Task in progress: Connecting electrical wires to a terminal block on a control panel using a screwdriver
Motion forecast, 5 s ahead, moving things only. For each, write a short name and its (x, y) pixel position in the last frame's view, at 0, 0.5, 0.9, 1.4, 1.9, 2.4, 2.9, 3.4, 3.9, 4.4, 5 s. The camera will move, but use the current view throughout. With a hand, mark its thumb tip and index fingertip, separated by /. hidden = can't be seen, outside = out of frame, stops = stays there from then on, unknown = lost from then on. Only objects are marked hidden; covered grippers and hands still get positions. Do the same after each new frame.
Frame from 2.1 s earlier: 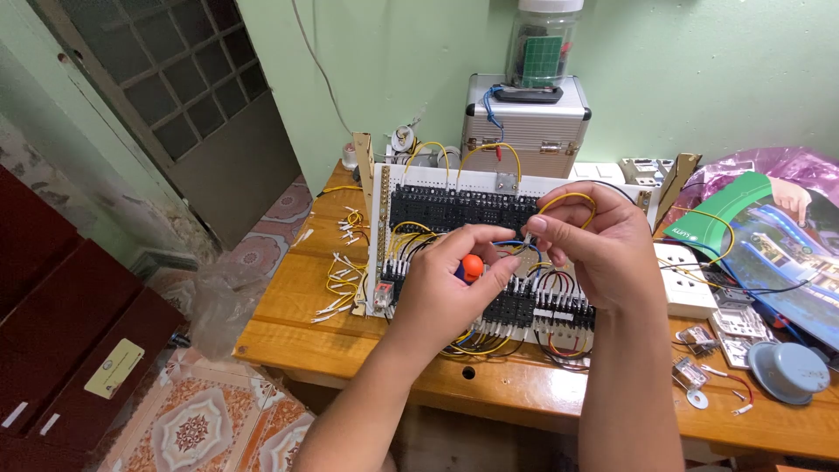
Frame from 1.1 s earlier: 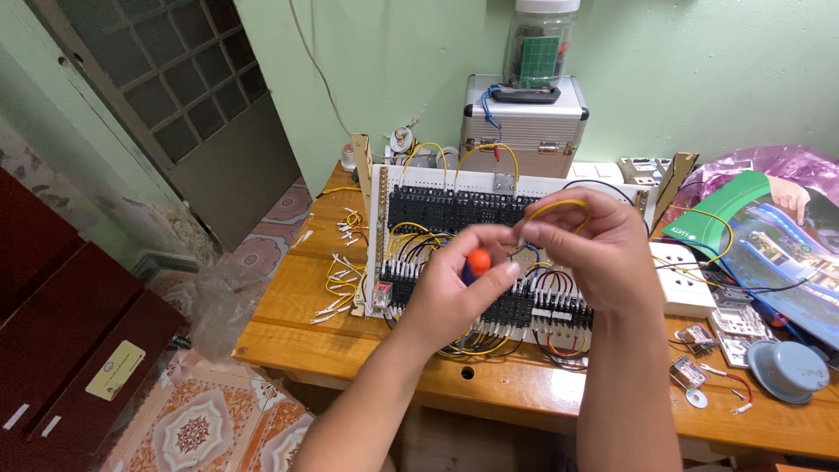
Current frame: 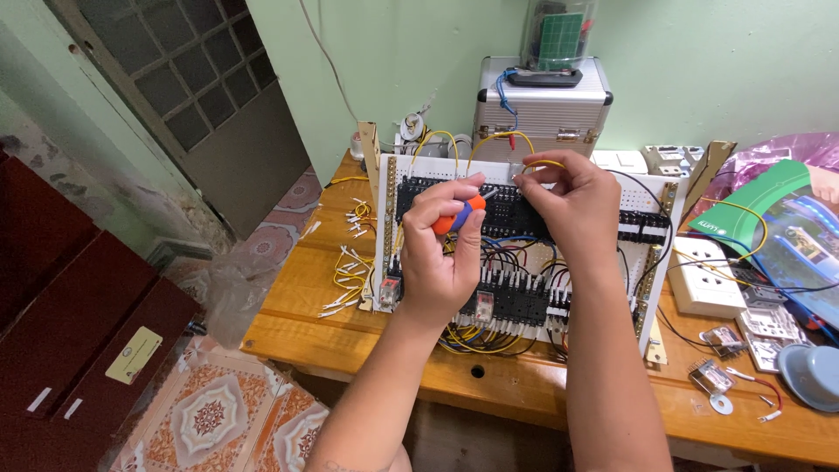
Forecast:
orange and blue screwdriver: (465, 212) (484, 216) (498, 215) (506, 224) (510, 232) (468, 215) (436, 207) (450, 215) (476, 207) (496, 211) (498, 217)
short yellow jumper wire: (545, 161) (545, 165) (543, 140) (531, 147) (531, 145) (530, 143) (524, 151) stops
left hand: (477, 212)/(461, 207) (499, 215)/(492, 207) (501, 217)/(520, 173) (521, 221)/(516, 200) (531, 225)/(517, 203) (485, 221)/(473, 202) (449, 212)/(428, 195) (464, 212)/(451, 196) (491, 203)/(480, 189) (530, 234)/(543, 196) (520, 240)/(536, 215)
right hand: (520, 182)/(525, 162) (520, 185)/(523, 168) (513, 160)/(516, 143) (505, 170)/(505, 153) (505, 166)/(510, 149) (505, 164)/(508, 149) (500, 166)/(504, 153) (503, 168)/(504, 155) (501, 178)/(504, 164) stops

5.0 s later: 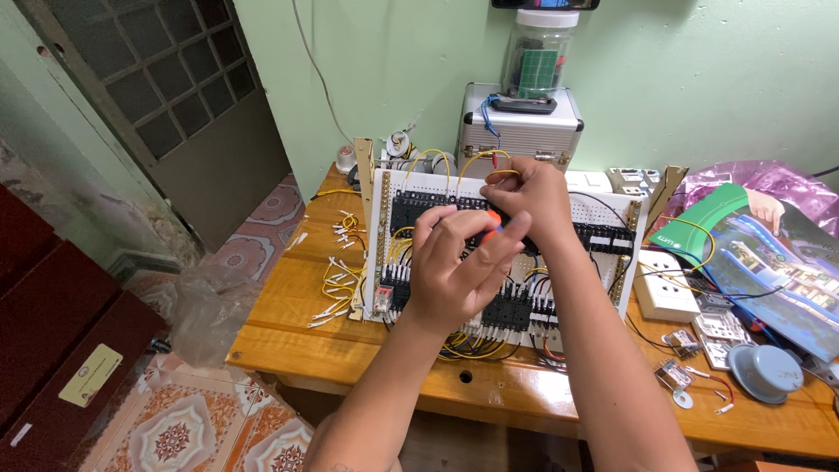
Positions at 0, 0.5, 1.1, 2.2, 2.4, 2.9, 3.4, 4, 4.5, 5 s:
orange and blue screwdriver: (493, 227) (483, 224) (501, 228) (492, 221) (487, 220) (490, 213) (495, 228) (501, 244) (480, 220) (489, 223)
short yellow jumper wire: (503, 170) (504, 169) (506, 171) (506, 167) (506, 168) (506, 168) (508, 167) (501, 177) (495, 186) (520, 195)
left hand: (512, 247)/(527, 225) (493, 239)/(512, 211) (511, 249)/(536, 224) (506, 238)/(523, 212) (492, 235)/(518, 201) (517, 241)/(517, 203) (497, 233)/(507, 200) (510, 245)/(519, 218) (495, 227)/(483, 179) (505, 227)/(502, 195)
right hand: (487, 194)/(490, 183) (482, 192)/(487, 175) (483, 190)/(489, 179) (485, 183)/(490, 180) (482, 180)/(488, 178) (485, 184)/(488, 179) (486, 184)/(488, 178) (565, 199)/(551, 202) (493, 218)/(490, 202) (513, 229)/(515, 202)

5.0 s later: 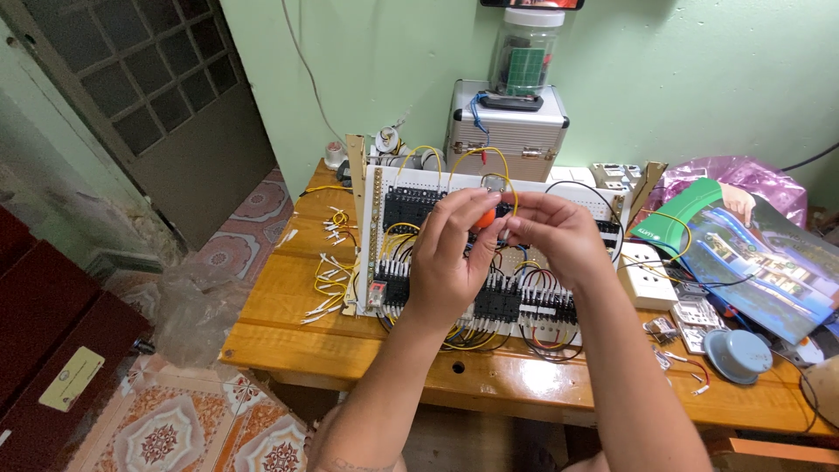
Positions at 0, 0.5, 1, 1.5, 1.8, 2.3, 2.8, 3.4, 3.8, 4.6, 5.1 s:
orange and blue screwdriver: (485, 218) (513, 239) (519, 230) (532, 227) (540, 232) (522, 229) (514, 230) (535, 228) (525, 226) (547, 235) (538, 236)
short yellow jumper wire: (511, 190) (511, 155) (511, 154) (507, 152) (509, 151) (517, 153) (525, 153) (521, 155) (512, 162) stops
left hand: (500, 221)/(497, 191) (535, 252)/(521, 220) (535, 241)/(526, 212) (561, 254)/(569, 224) (561, 254)/(576, 227) (541, 246)/(560, 224) (531, 237)/(543, 210) (526, 242)/(551, 203) (537, 246)/(562, 214) (569, 267)/(576, 236) (553, 268)/(572, 246)
right hand: (505, 223)/(506, 198) (526, 185)/(525, 166) (523, 184)/(526, 166) (520, 184)/(523, 171) (519, 184)/(522, 170) (517, 184)/(522, 167) (524, 182)/(525, 168) (522, 183)/(524, 170) (515, 190)/(520, 177) (523, 192)/(518, 184) (525, 194)/(519, 183)

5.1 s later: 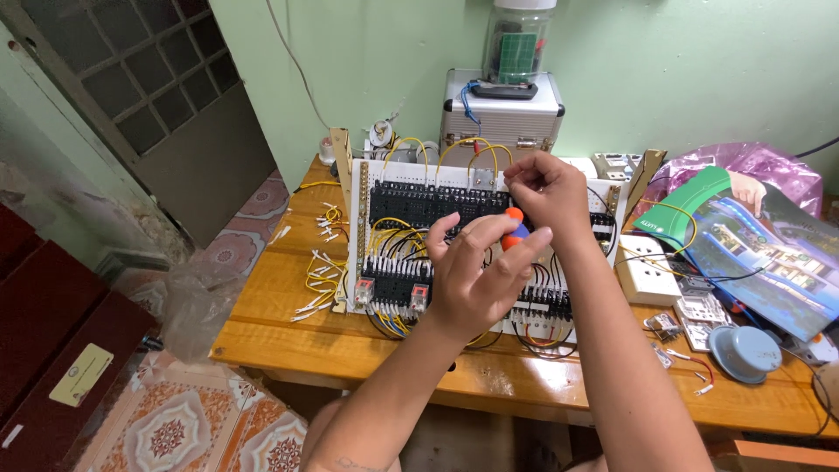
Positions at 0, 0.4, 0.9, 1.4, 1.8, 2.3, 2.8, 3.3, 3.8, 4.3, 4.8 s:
orange and blue screwdriver: (514, 228) (511, 226) (508, 232) (510, 233) (508, 230) (505, 225) (513, 235) (511, 238) (512, 244) (483, 254) (373, 244)
left hand: (530, 261)/(548, 238) (533, 247)/(544, 223) (517, 254)/(543, 233) (515, 255)/(546, 227) (513, 249)/(535, 218) (520, 248)/(540, 216) (516, 250)/(546, 230) (529, 253)/(529, 219) (526, 263)/(528, 235) (496, 254)/(491, 242) (313, 267)/(303, 275)
right hand: (513, 186)/(507, 175) (514, 185)/(508, 176) (513, 185)/(509, 176) (513, 186)/(508, 177) (512, 185)/(507, 175) (510, 187)/(505, 176) (513, 186)/(507, 176) (517, 175)/(529, 158) (535, 310)/(539, 319) (497, 335)/(503, 318) (497, 332)/(499, 316)

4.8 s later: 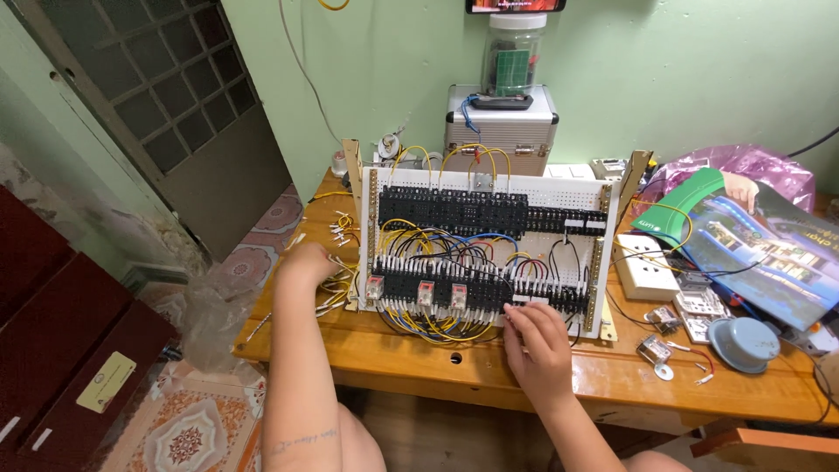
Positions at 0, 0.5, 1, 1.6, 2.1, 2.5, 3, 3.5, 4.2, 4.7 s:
orange and blue screwdriver: (389, 241) (336, 242) (364, 225) (495, 256) (500, 256) (493, 255) (498, 247) (475, 227) (475, 214) (500, 218)
short yellow jumper wire: hidden hidden (403, 211) (552, 243) (576, 241) (553, 227) (556, 207) (579, 189) (542, 155) (543, 166)
left hand: (332, 267)/(323, 275) (336, 249)/(345, 255) (390, 211)/(392, 210) (518, 250)/(520, 248) (535, 249)/(534, 250) (522, 243)/(517, 252) (521, 238)/(522, 237) (497, 225)/(475, 215) (495, 213)/(477, 208) (528, 218)/(512, 204)
right hand: (505, 323)/(507, 308) (502, 328)/(517, 314) (542, 313)/(548, 298) (542, 242)/(526, 227) (568, 239)/(557, 220) (569, 246)/(539, 220) (533, 221)/(525, 218) (548, 197)/(553, 184) (513, 174)/(516, 163) (514, 178)/(518, 165)

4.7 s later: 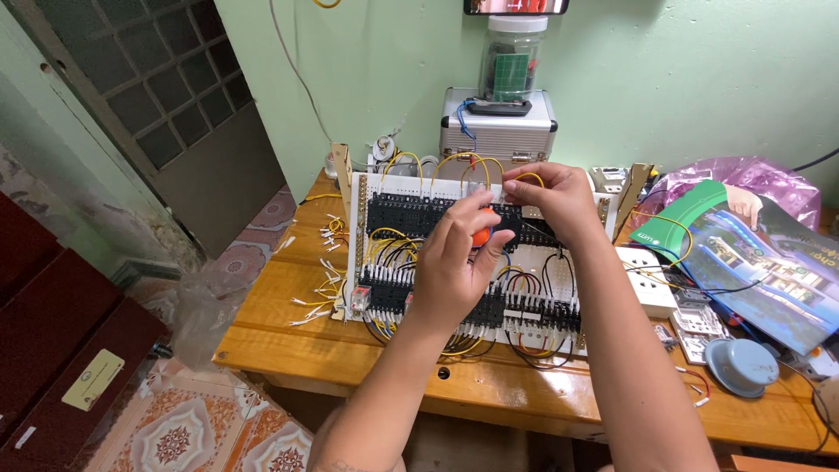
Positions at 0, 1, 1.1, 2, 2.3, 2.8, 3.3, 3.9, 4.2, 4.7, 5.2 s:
orange and blue screwdriver: (481, 233) (508, 238) (507, 241) (511, 231) (513, 227) (431, 201) (437, 205) (459, 214) (468, 218) (472, 219) (481, 223)
short yellow jumper wire: (532, 174) (525, 180) (525, 179) (526, 178) (528, 177) (526, 176) (530, 176) (520, 180) stops
left hand: (510, 234)/(493, 219) (527, 262)/(554, 234) (526, 261)/(540, 236) (526, 228)/(523, 206) (521, 227)/(522, 195) (443, 184)/(429, 189) (447, 186)/(434, 193) (474, 198)/(459, 205) (494, 205)/(473, 209) (500, 207)/(478, 210) (500, 212)/(486, 213)

